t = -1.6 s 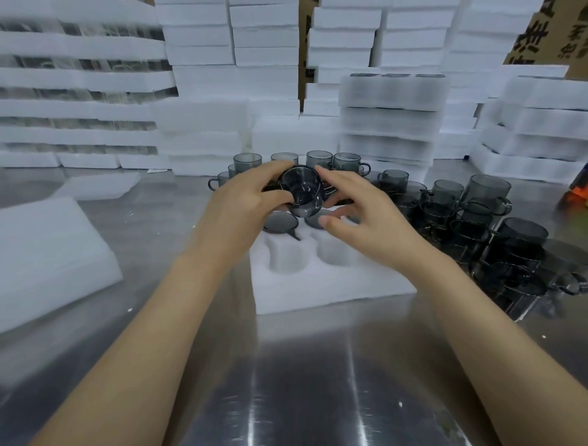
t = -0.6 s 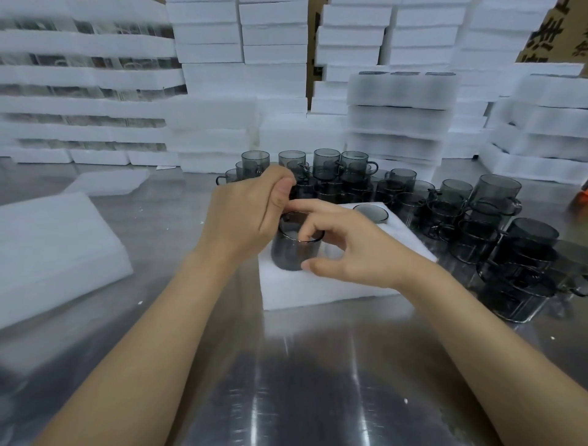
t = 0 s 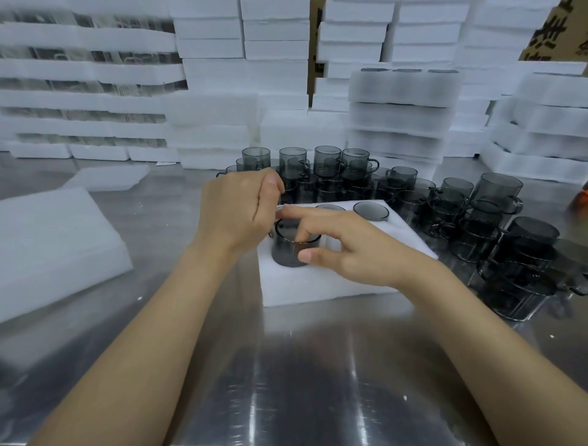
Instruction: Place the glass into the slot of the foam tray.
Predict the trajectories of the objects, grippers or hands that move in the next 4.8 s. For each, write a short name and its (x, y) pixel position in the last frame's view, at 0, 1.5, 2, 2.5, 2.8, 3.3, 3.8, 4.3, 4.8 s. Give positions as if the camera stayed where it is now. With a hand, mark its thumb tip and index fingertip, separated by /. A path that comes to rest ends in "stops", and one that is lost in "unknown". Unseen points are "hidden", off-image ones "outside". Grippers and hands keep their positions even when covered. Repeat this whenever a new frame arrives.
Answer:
smoky glass mug: hidden hidden hidden hidden (447, 180) (321, 183) (321, 198) (342, 228) (345, 236)
left hand: (264, 171)/(279, 188) (270, 184)/(265, 202) (266, 189)/(265, 172) (265, 197)/(272, 174) (274, 176)/(270, 204) (311, 215)/(311, 147) (327, 219)/(304, 175) (315, 184)/(313, 200) (313, 189)/(320, 207)
right hand: (301, 254)/(304, 257) (278, 294)/(268, 221) (412, 204)/(402, 189) (427, 222)/(433, 228) (448, 193)/(437, 188) (354, 199)/(337, 195) (307, 217)/(316, 189) (349, 222)/(329, 201) (355, 233)/(320, 212)

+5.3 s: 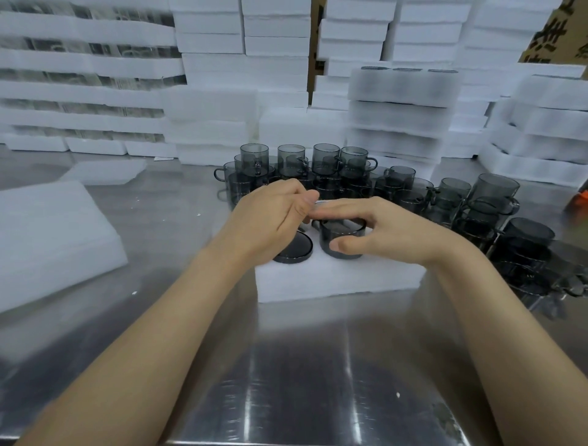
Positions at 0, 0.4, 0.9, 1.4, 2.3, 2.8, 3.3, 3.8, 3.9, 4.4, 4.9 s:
smoky glass mug: hidden hidden (496, 194) (504, 185) (431, 155) (397, 218) (395, 234) (394, 234) (396, 235) (383, 242) (385, 241)
left hand: (310, 187)/(313, 215) (309, 188)/(310, 211) (312, 187)/(317, 212) (315, 189)/(319, 215) (321, 195)/(321, 217) (343, 248)/(346, 223) (347, 250)/(348, 223) (349, 249)/(349, 225) (349, 250)/(350, 225) (347, 249)/(348, 226) (338, 201)/(326, 170)
right hand: (331, 247)/(305, 217) (319, 243)/(305, 202) (322, 246)/(307, 213) (450, 194)/(444, 179) (415, 155)/(453, 145) (389, 228)/(380, 196) (378, 235)/(352, 208) (377, 244)/(354, 227) (373, 241)/(356, 222) (369, 214)/(348, 200) (357, 222)/(349, 195)

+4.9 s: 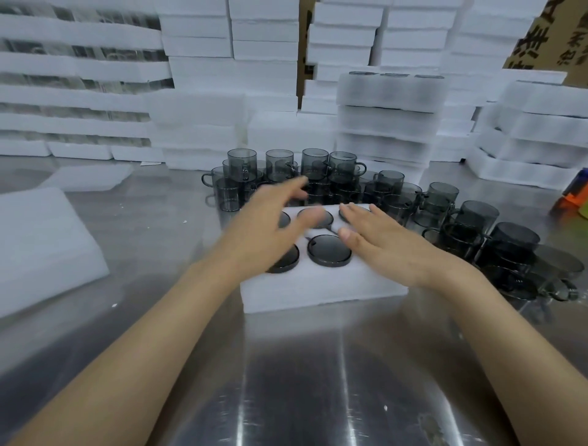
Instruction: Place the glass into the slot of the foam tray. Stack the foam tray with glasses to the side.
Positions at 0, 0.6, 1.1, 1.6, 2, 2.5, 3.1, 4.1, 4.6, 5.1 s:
white foam tray: (325, 258) (325, 256) (299, 207) (322, 190) (452, 117) (524, 185) (484, 190) (490, 190) stops
white foam tray: hidden hidden hidden hidden hidden (300, 117) (300, 117) (282, 118) (264, 37) (303, 259)
smoky glass mug: (282, 259) (282, 259) (246, 206) (272, 186) (402, 88) (431, 138) (449, 170) stops
smoky glass mug: (329, 250) (329, 250) (303, 205) (327, 181) (464, 102) (472, 148) (477, 181) stops
smoky glass mug: (373, 247) (376, 245) (360, 202) (381, 176) (527, 119) (518, 162) (511, 195) stops
left hand: (325, 208)/(313, 177) (271, 214)/(249, 254) (228, 160)/(249, 183) (229, 161)/(261, 165) (264, 196)/(276, 211) (270, 200)/(287, 222) (286, 211)/(295, 240) (292, 213)/(286, 246) (272, 215)/(279, 242) (214, 207)/(228, 204)
right hand: (344, 229)/(337, 201) (367, 221)/(378, 246) (372, 191)/(353, 178) (398, 175)/(379, 162) (547, 135)/(531, 126) (587, 176)/(583, 175) (522, 184)/(540, 191) (307, 134)/(299, 127) (290, 61)/(292, 41) (324, 287)/(306, 266)

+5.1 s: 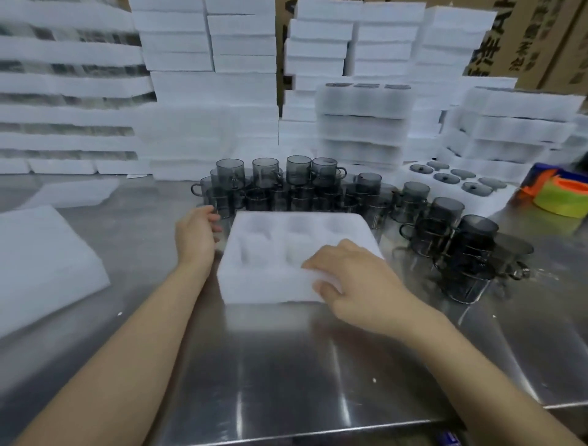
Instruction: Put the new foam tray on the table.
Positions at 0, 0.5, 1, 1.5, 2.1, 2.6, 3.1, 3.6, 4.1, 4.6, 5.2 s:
white foam tray: (296, 256) (293, 256) (293, 256) (293, 256) (322, 249) (321, 250) (319, 252) (272, 253) (322, 248) stops
smoky glass mug: hidden hidden (326, 209) (343, 172) (264, 208) (268, 219) (269, 221) (224, 222) (269, 218) stops
smoky glass mug: hidden hidden hidden hidden hidden hidden hidden (375, 215) (349, 167) (312, 200) (312, 203)
left hand: (207, 215)/(219, 211) (234, 211)/(242, 200) (224, 227)/(248, 207) (227, 226)/(243, 202) (239, 195)/(265, 199) (251, 196)/(265, 204) (268, 218)/(266, 206) (212, 226)/(226, 197) (254, 228)/(255, 190) (269, 220)/(269, 203) (270, 220)/(270, 203)
right hand: (315, 281)/(298, 264) (366, 209)/(355, 205) (335, 218)/(339, 214) (358, 179)/(360, 192) (282, 213)/(286, 227) (284, 218)/(278, 213) (322, 194)/(311, 196) (383, 216)/(376, 201) (352, 182)/(358, 177) (324, 213)/(322, 210) (327, 205)/(330, 204)

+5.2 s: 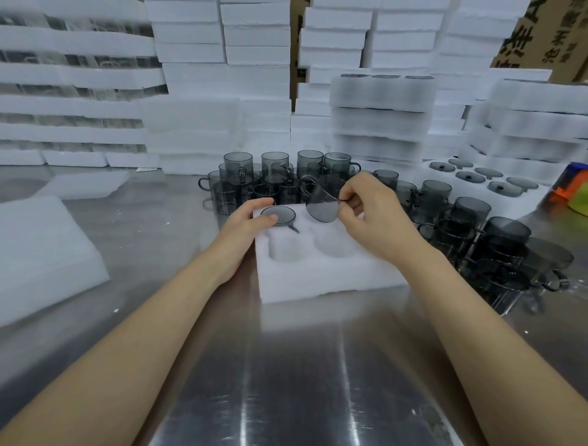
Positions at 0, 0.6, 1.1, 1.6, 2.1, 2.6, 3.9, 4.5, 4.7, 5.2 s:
white foam tray: (331, 250) (331, 250) (331, 250) (331, 250) (331, 250) (279, 252) (310, 247) stops
smoky glass mug: (277, 216) (277, 216) (277, 216) (277, 216) (277, 216) (236, 214) (262, 211) stops
smoky glass mug: (322, 200) (328, 196) (320, 199) (320, 205) (320, 213) (281, 216) (305, 211) stops
smoky glass mug: hidden hidden hidden hidden hidden (373, 207) (349, 200) (343, 211) stops
left hand: (277, 217)/(278, 199) (277, 217)/(279, 201) (277, 217)/(279, 201) (277, 217)/(280, 201) (270, 218)/(280, 199) (223, 215)/(231, 193) (253, 209)/(263, 206) stops
right hand: (339, 203)/(342, 202) (356, 202)/(340, 197) (332, 205)/(324, 190) (334, 205)/(328, 187) (331, 207)/(320, 193) (372, 217)/(371, 196) (345, 203)/(340, 189) (330, 220)/(330, 203) (364, 213)/(370, 195) (437, 258)/(424, 214)

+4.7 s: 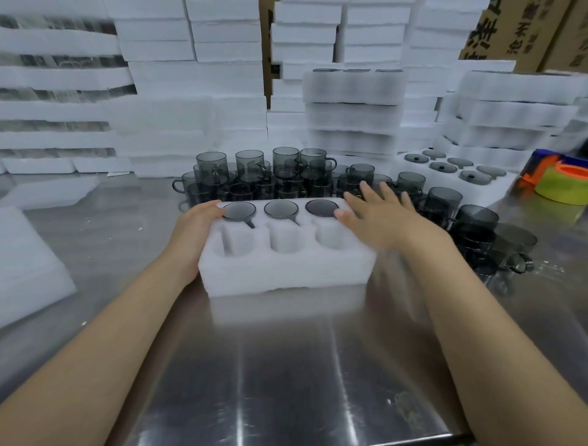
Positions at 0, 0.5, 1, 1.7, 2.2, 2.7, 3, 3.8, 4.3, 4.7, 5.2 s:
smoky glass mug: hidden (399, 229) (369, 211) (357, 162) (325, 185) (340, 213) (330, 222) (329, 228) stops
smoky glass mug: hidden hidden hidden hidden hidden hidden hidden hidden (396, 218) (353, 178) (286, 227)
left hand: (229, 209)/(239, 205) (227, 209)/(237, 207) (227, 210)/(236, 206) (225, 206)/(233, 203) (225, 207)/(232, 202) (227, 210)/(234, 208) (221, 211)/(227, 211) (218, 207)/(223, 204) stops
right hand: (339, 208)/(345, 190) (412, 249)/(399, 206) (367, 218)/(370, 217) (348, 180)/(383, 120) (315, 206)/(325, 163) (325, 205)/(319, 179) (314, 223)/(308, 200) (328, 201)/(321, 196) (405, 212)/(388, 200) (359, 164)/(358, 151) (301, 219)/(271, 200)

